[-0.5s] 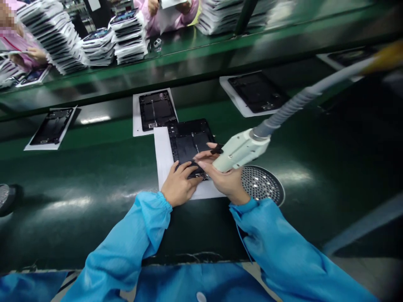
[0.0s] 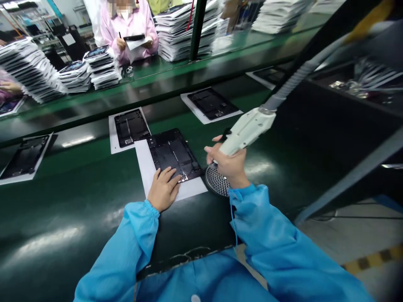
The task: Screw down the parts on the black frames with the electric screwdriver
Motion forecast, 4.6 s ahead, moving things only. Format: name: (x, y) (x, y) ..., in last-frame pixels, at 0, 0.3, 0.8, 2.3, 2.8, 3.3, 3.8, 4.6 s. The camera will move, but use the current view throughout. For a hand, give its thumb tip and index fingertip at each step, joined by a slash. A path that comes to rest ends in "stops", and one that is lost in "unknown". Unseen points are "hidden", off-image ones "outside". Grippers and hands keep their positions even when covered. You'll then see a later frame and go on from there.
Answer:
white electric screwdriver: (247, 131) (243, 130) (236, 132) (204, 152) (219, 138) (230, 136) (208, 150) (205, 150)
black tablet frame on white sheet: (174, 156) (174, 156) (174, 156) (174, 156) (174, 156) (172, 167) (150, 142) (143, 117)
left hand: (178, 184)/(181, 177) (178, 184)/(181, 177) (178, 184)/(180, 177) (183, 185)/(181, 176) (180, 192)/(182, 180) (155, 189)/(148, 198) (123, 150)/(117, 152) (98, 156)/(96, 154)
right hand: (202, 148)/(210, 141) (207, 145)/(214, 137) (205, 146)/(211, 139) (173, 169)/(177, 160) (195, 157)/(191, 155) (197, 162)/(201, 154) (191, 164)/(197, 166) (192, 160)/(197, 163)

